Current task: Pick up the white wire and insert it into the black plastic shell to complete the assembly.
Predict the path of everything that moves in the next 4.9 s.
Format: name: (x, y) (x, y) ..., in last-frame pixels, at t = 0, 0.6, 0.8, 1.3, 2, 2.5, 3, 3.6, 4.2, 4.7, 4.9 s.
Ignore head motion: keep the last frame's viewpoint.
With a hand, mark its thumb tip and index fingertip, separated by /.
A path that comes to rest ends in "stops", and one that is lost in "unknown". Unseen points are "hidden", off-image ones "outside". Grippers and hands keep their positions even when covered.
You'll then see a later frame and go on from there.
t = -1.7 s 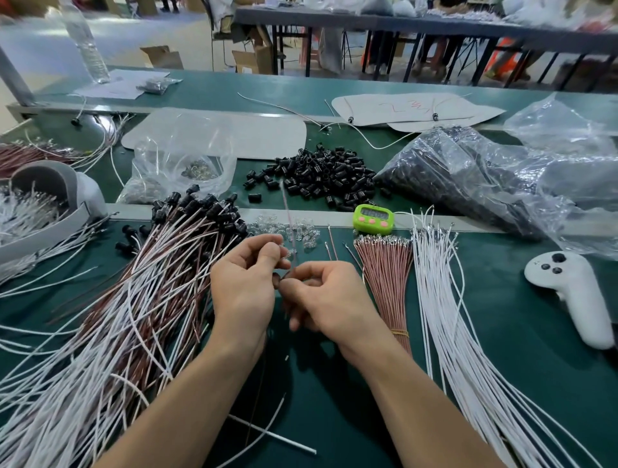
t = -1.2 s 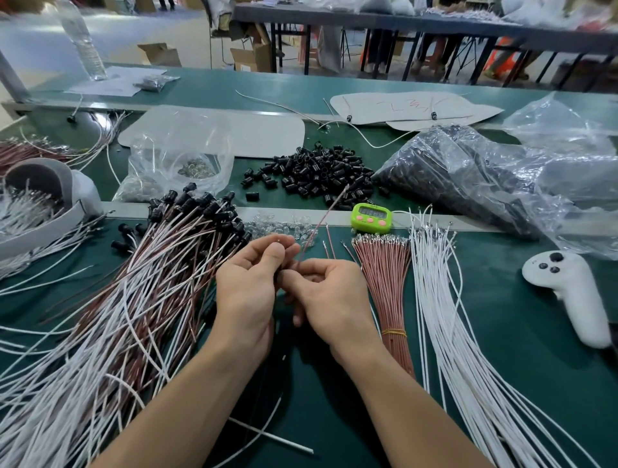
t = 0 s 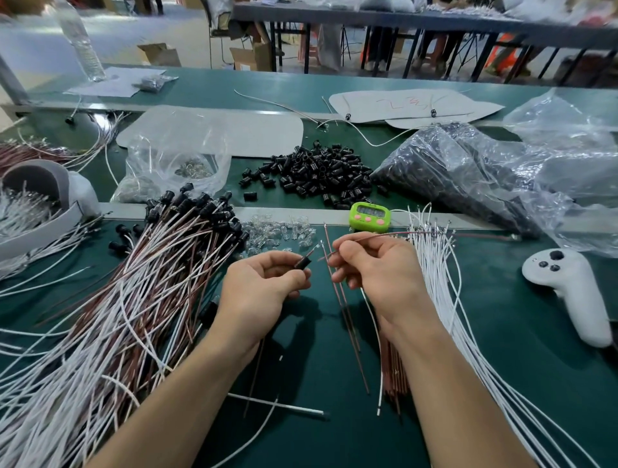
black plastic shell: (302, 262) (302, 264) (305, 264) (280, 253) (298, 259) (301, 262) (306, 264) (307, 263) (308, 265) (303, 263) (304, 261)
red wire: (261, 347) (260, 358) (258, 362) (254, 355) (258, 361) (256, 368) (256, 371) (254, 372) (250, 372) (244, 377) (243, 381)
red wire: (415, 233) (371, 228) (376, 226) (381, 229) (386, 226) (385, 229) (381, 230) (368, 228) (368, 230) (381, 229) (381, 229)
left hand: (305, 276)/(303, 262) (308, 274)/(304, 262) (311, 277)/(308, 263) (290, 266)/(283, 249) (304, 273)/(303, 258) (309, 272)/(305, 258) (313, 277)/(309, 263) (315, 274)/(311, 262) (316, 275)/(312, 261) (310, 273)/(309, 254) (310, 273)/(309, 255)
right hand: (343, 248)/(335, 250) (316, 254)/(313, 261) (315, 250)/(312, 254) (323, 242)/(324, 260) (338, 233)/(337, 257) (327, 242)/(331, 265) (324, 243)/(324, 260) (325, 246)/(329, 268) (315, 248)/(320, 266) (320, 246)/(322, 266) (319, 238)/(319, 261)

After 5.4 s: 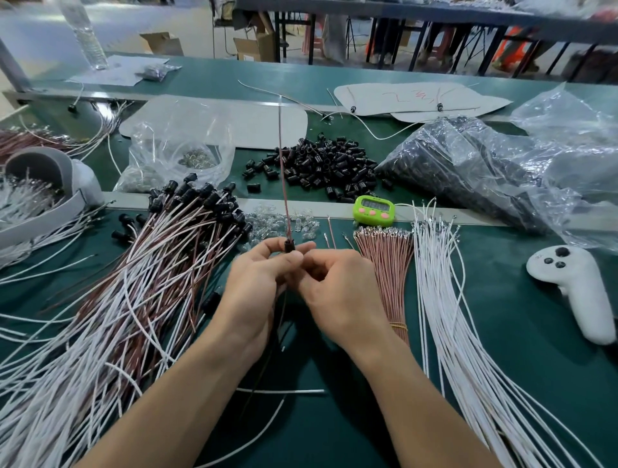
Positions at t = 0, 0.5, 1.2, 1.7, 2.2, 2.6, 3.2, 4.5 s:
black plastic shell: (290, 245) (284, 242) (237, 219) (291, 239) (296, 246) (294, 246) stops
red wire: (278, 333) (279, 327) (278, 299) (307, 321) (316, 329) (311, 333) (314, 335) (316, 337)
red wire: (284, 188) (273, 216) (315, 253) (326, 272) (335, 275) (337, 275) (394, 281) (396, 282)
left hand: (298, 258)/(296, 247) (294, 254)/(292, 243) (250, 224)/(254, 216) (302, 257)/(295, 243) (311, 263)/(296, 255) (310, 262)/(293, 251) (276, 233)/(283, 222) (282, 237)/(284, 230)
right hand: (288, 267)/(288, 270) (288, 267)/(289, 266) (361, 268)/(376, 283) (306, 266)/(308, 239) (297, 261)/(289, 252) (298, 261)/(299, 263) (290, 268)/(291, 264) (291, 269)/(298, 267)

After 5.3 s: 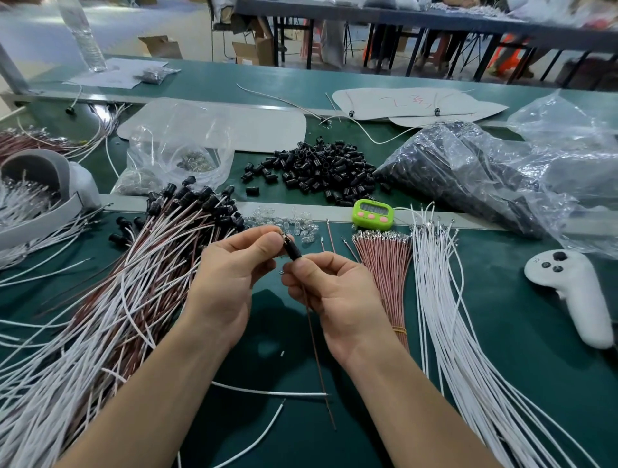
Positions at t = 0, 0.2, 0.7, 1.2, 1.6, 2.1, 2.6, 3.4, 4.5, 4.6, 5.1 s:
black plastic shell: (293, 251) (292, 250) (288, 250) (285, 255) (293, 258) (294, 253) (288, 263) (289, 270) (299, 294) stops
red wire: (314, 340) (314, 338) (312, 339) (304, 343) (301, 343) (291, 339) (292, 342) (283, 357) (284, 366) stops
red wire: hidden hidden hidden hidden hidden hidden hidden (321, 339) (320, 365) stops
left hand: (281, 238)/(282, 231) (281, 238)/(282, 230) (277, 241)/(283, 236) (281, 242)/(280, 237) (291, 246)/(295, 231) (301, 251)/(303, 238) (293, 248)/(291, 239) (292, 258)/(295, 254) (313, 282)/(317, 276) stops
right hand: (288, 267)/(291, 266) (289, 267)/(292, 265) (284, 267)/(289, 267) (279, 273)/(286, 268) (287, 273)/(284, 277) (281, 266)/(279, 271) (281, 274)/(278, 272) (316, 257)/(311, 249) (325, 266)/(322, 251) (323, 270)/(321, 260) (311, 272)/(309, 258)

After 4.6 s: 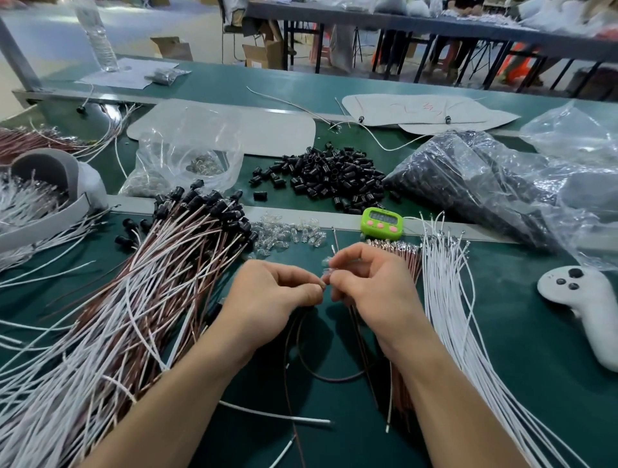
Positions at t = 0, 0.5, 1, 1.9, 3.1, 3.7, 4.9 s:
black plastic shell: (304, 303) (304, 302) (304, 301) (305, 284) (318, 299) (318, 300) hidden
red wire: (321, 377) (319, 376) (317, 373) (321, 357) (326, 379) (322, 383) (323, 389)
left hand: (319, 294)/(324, 287) (320, 293)/(321, 284) (320, 285)/(320, 276) (310, 269)/(315, 262) (318, 283)/(325, 289) (323, 281)/(330, 276) (329, 291)/(335, 286)
right hand: (329, 279)/(328, 269) (317, 281)/(317, 268) (318, 281)/(320, 270) (305, 281)/(313, 279) (338, 257)/(328, 249) (334, 263)/(322, 257) (336, 280)/(336, 279)

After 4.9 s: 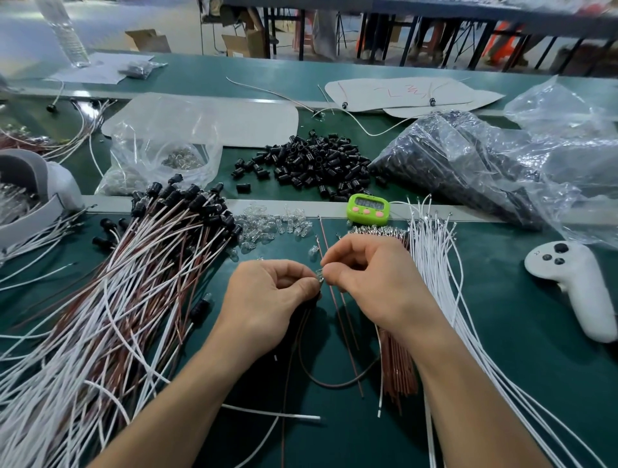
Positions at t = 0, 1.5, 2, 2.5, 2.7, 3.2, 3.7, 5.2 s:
black plastic shell: hidden hidden hidden (311, 286) (311, 286) (306, 290) (302, 283) (287, 260)
red wire: (287, 376) (281, 378) (281, 379) (289, 373) (291, 372) (296, 374) (298, 368) (296, 357)
red wire: (315, 380) (311, 373) (312, 372) (317, 376) (317, 375) (315, 376) (314, 370) (314, 350)
left hand: (318, 281)/(323, 276) (316, 278)/(321, 267) (313, 278)/(318, 267) (310, 276)/(319, 264) (310, 277)/(316, 265) (308, 274)/(312, 273) (303, 273)/(305, 267) (281, 248)/(295, 250)
right hand: (324, 269)/(324, 268) (315, 272)/(315, 272) (311, 267)/(309, 269) (314, 259)/(317, 257) (313, 260)/(316, 258) (307, 251)/(307, 250) (304, 267)/(303, 268) (289, 285)/(294, 269)

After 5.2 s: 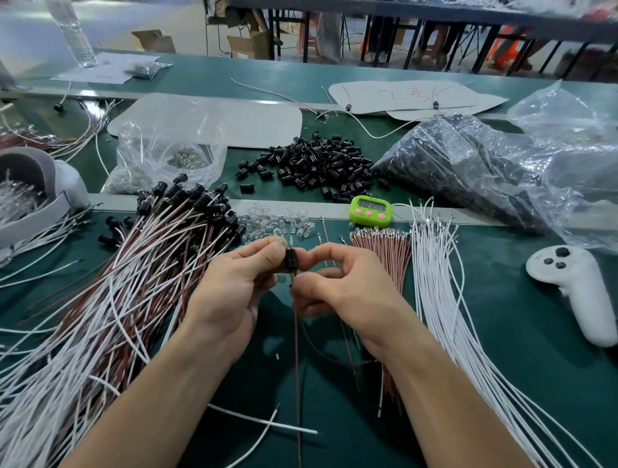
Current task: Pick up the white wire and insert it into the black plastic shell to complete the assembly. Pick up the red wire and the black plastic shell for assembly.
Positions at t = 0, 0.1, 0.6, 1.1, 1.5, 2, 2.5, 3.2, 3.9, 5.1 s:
black plastic shell: (291, 260) (291, 258) (287, 256) (287, 253) (281, 249) (287, 254) (290, 255) (312, 288) (297, 274) (309, 282)
red wire: (297, 355) (298, 354) (295, 356) (298, 353) (297, 342) (287, 343) (297, 354) (297, 374) (289, 372) (298, 382)
red wire: (316, 349) (316, 348) (315, 346) (305, 355) (314, 347) (303, 358) (297, 286) (361, 243) (375, 271) hidden
left hand: (285, 248)/(298, 250) (284, 246)/(295, 248) (277, 245)/(285, 248) (276, 243)/(285, 245) (270, 242)/(276, 242) (277, 245)/(280, 241) (283, 245)/(287, 249) (315, 272)/(320, 272) (292, 260)/(297, 260) (304, 269)/(309, 269)
right hand: (292, 285)/(297, 269) (295, 284)/(301, 267) (301, 301)/(298, 301) (290, 293)/(288, 294) (291, 279)/(291, 296) (289, 280)/(294, 302) (293, 267)/(291, 284) (401, 210)/(403, 209) (362, 219)/(368, 226) (366, 214)/(372, 205)

